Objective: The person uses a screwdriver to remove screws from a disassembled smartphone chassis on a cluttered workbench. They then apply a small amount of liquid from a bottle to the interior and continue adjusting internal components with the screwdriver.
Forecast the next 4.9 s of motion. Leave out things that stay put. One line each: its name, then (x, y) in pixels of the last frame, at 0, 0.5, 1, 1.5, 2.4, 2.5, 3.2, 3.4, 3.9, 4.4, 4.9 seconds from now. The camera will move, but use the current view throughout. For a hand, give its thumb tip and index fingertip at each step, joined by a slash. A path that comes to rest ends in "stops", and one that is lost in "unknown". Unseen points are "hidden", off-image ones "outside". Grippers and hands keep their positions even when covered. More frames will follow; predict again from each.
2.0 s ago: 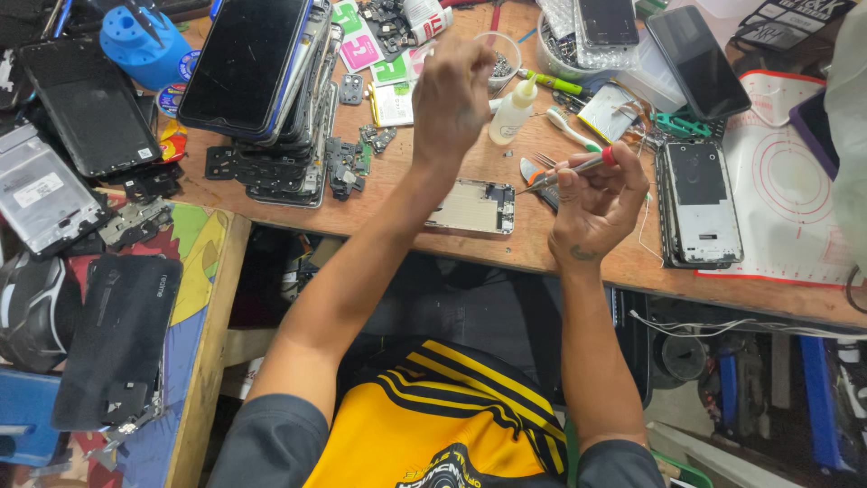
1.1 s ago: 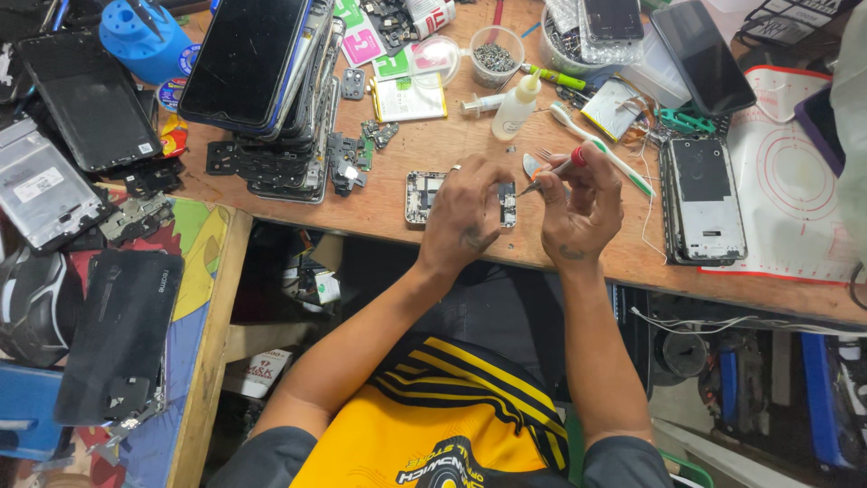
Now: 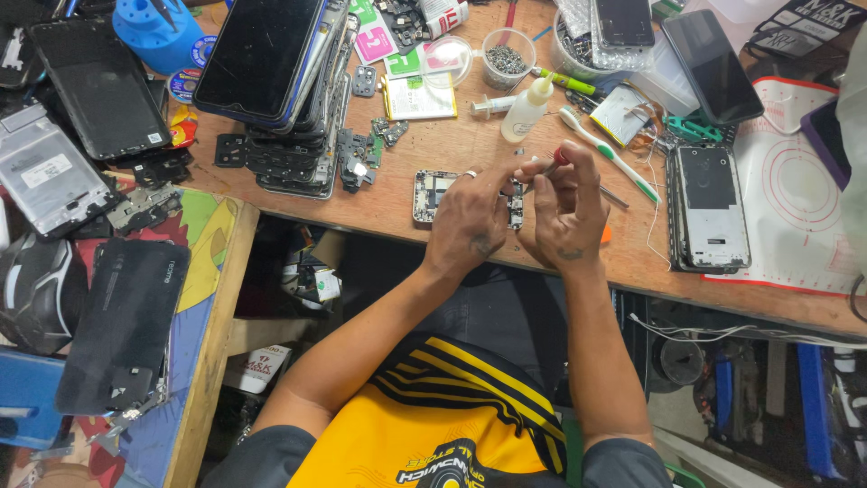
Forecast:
precision screwdriver with red cap: (546, 169) (544, 174) (548, 177) (550, 173) (549, 174) (548, 174) (560, 176) (572, 174) (581, 169) (580, 169) (551, 181)
left hand: (500, 199)/(523, 164) (501, 201)/(519, 168) (506, 199)/(518, 170) (504, 201)/(518, 170) (506, 198)/(517, 171) (507, 199)/(518, 171) (520, 203)/(515, 190) (519, 196)/(513, 194) (495, 67)/(498, 62) (488, 79)/(502, 64) (496, 191)/(508, 177)
right hand: (537, 181)/(561, 147) (523, 187)/(564, 152) (538, 181)/(569, 154) (548, 182)/(572, 153) (537, 183)/(571, 150) (533, 182)/(569, 152) (558, 177)/(614, 147) (570, 175)/(631, 149) (573, 172)/(637, 146) (569, 174)/(629, 146) (544, 184)/(581, 156)

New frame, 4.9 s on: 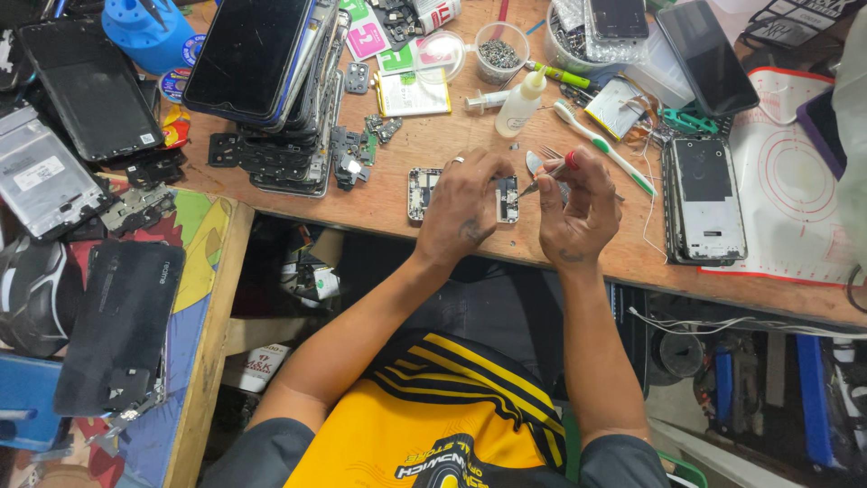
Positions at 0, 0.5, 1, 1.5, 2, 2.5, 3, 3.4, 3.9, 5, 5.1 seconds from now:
precision screwdriver with red cap: (549, 175) (543, 176) (542, 180) (540, 180) (544, 174) (543, 175) (541, 179) (541, 179) (543, 180) (569, 172) (570, 172)
left hand: (494, 185)/(506, 172) (493, 188)/(508, 173) (493, 189)/(508, 174) (490, 188)/(507, 176) (492, 188)/(507, 176) (490, 192)/(506, 180) (488, 192)/(505, 182) (489, 192)/(505, 182) (488, 191)/(506, 183) (515, 190)/(511, 185) (512, 176)/(512, 173)
right hand: (542, 179)/(579, 149) (537, 179)/(571, 150) (530, 182)/(562, 156) (525, 184)/(556, 155) (530, 179)/(566, 144) (541, 185)/(567, 151) (527, 186)/(562, 155) (526, 186)/(562, 154) (530, 183)/(563, 156) (574, 171)/(624, 149) (574, 173)/(624, 149)

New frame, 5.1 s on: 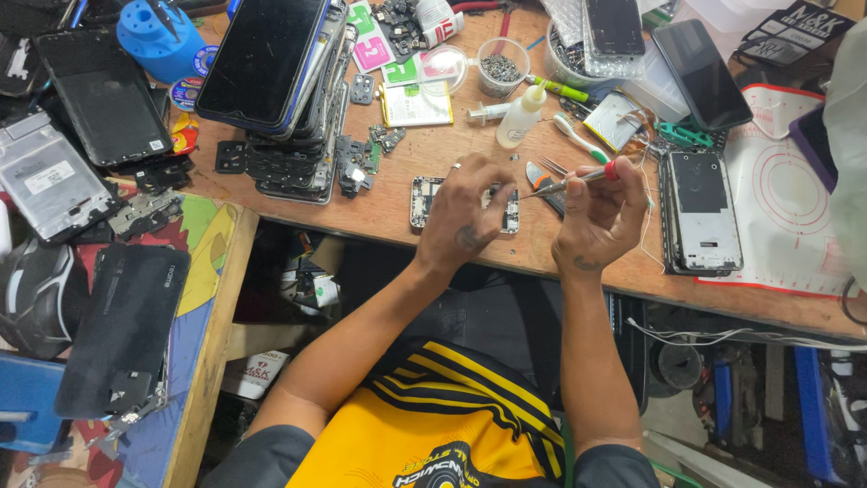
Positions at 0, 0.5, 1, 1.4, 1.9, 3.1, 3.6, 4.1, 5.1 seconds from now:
precision screwdriver with red cap: (569, 182) (571, 179) (570, 182) (554, 189) (548, 188) stops
left hand: (513, 185)/(513, 182) (500, 46)/(499, 44) (491, 67)/(497, 56) (498, 198)/(513, 188) (496, 203)/(511, 190) (499, 203)/(515, 194) stops
right hand: (573, 182)/(621, 159) (571, 182)/(618, 156) (569, 183)/(613, 157) (549, 188)/(583, 162) (543, 189)/(575, 165) (539, 188)/(563, 160) (539, 190)/(562, 162) (532, 196)/(562, 168) (531, 191)/(564, 163)

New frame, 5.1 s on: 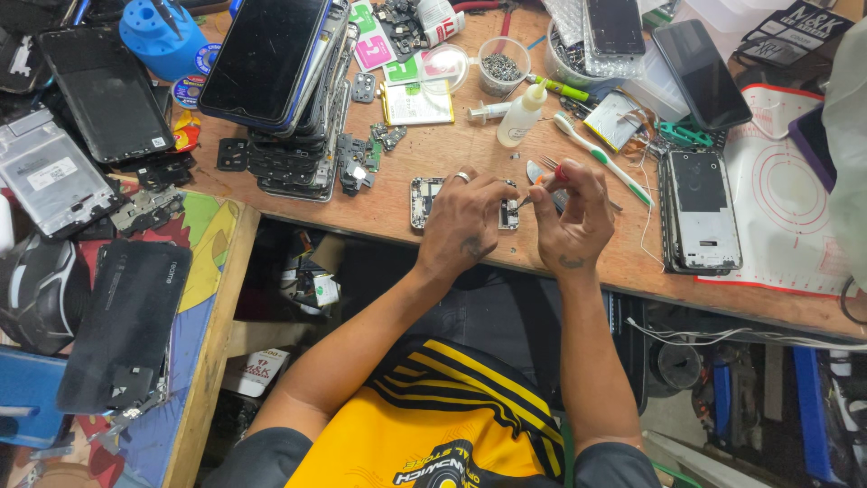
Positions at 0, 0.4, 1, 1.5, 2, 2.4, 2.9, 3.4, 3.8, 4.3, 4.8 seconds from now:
precision screwdriver with red cap: (543, 188) (545, 188) (560, 184) (568, 181) (574, 179) (574, 178) (553, 185) (540, 194) (539, 186) (539, 193) (541, 195)
left hand: (500, 201)/(516, 195) (499, 202)/(515, 196) (507, 207)/(516, 195) (516, 200)/(513, 196) (508, 56)/(507, 54) (493, 69)/(502, 49) (503, 195)/(514, 183) (498, 204)/(511, 192) (501, 200)/(512, 193) (498, 206)/(512, 201) (500, 205)/(510, 206)
right hand: (531, 190)/(563, 162) (528, 194)/(563, 164) (555, 186)/(605, 159) (568, 183)/(624, 159) (566, 183)/(624, 157) (568, 181)/(622, 156) (545, 189)/(582, 160) (529, 194)/(556, 174) (536, 193)/(556, 162) (528, 200)/(555, 174) (533, 195)/(563, 171)

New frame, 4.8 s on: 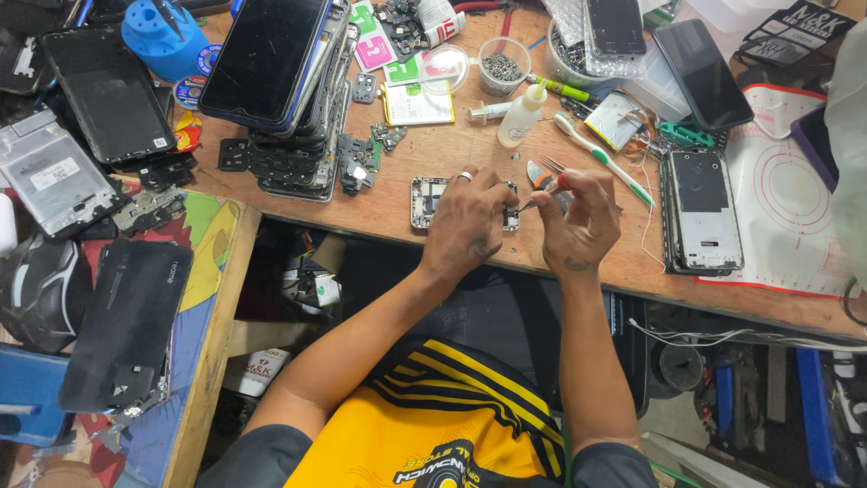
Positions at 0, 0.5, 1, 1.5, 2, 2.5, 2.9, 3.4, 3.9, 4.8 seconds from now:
precision screwdriver with red cap: (543, 194) (547, 190) (547, 189) (548, 187) (550, 187) (557, 187) (574, 182) (573, 183) (570, 183) (564, 185)
left hand: (502, 205)/(512, 205) (503, 204)/(513, 204) (503, 204)/(513, 204) (499, 204)/(513, 203) (501, 203)/(513, 202) (520, 212)/(516, 205) (515, 173)/(513, 170) (504, 48)/(503, 50) (510, 58)/(505, 54) (521, 217)/(522, 186)
right hand: (535, 195)/(565, 170) (541, 191)/(569, 165) (542, 189)/(568, 163) (548, 189)/(573, 160) (546, 189)/(582, 161) (558, 188)/(602, 161) (574, 182)/(623, 158) (572, 183)/(619, 158) (569, 182)/(614, 157) (564, 183)/(619, 153)

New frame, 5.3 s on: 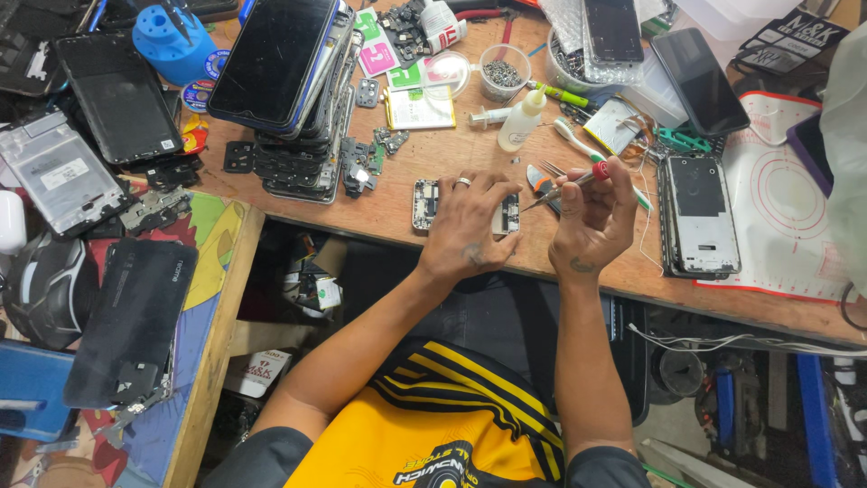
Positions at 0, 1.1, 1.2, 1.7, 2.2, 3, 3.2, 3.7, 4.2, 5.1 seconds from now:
precision screwdriver with red cap: (565, 188) (547, 196) (547, 195) (545, 202) (549, 196) (542, 205) (541, 206) (543, 205) stops
right hand: (566, 186)/(613, 160) (545, 197)/(574, 172) (543, 196)/(574, 171) (542, 200)/(571, 181) (540, 196)/(573, 174) (530, 201)/(566, 178) (524, 211)/(550, 191) (530, 209)/(560, 186) (539, 202)/(562, 178) (532, 210)/(565, 182)

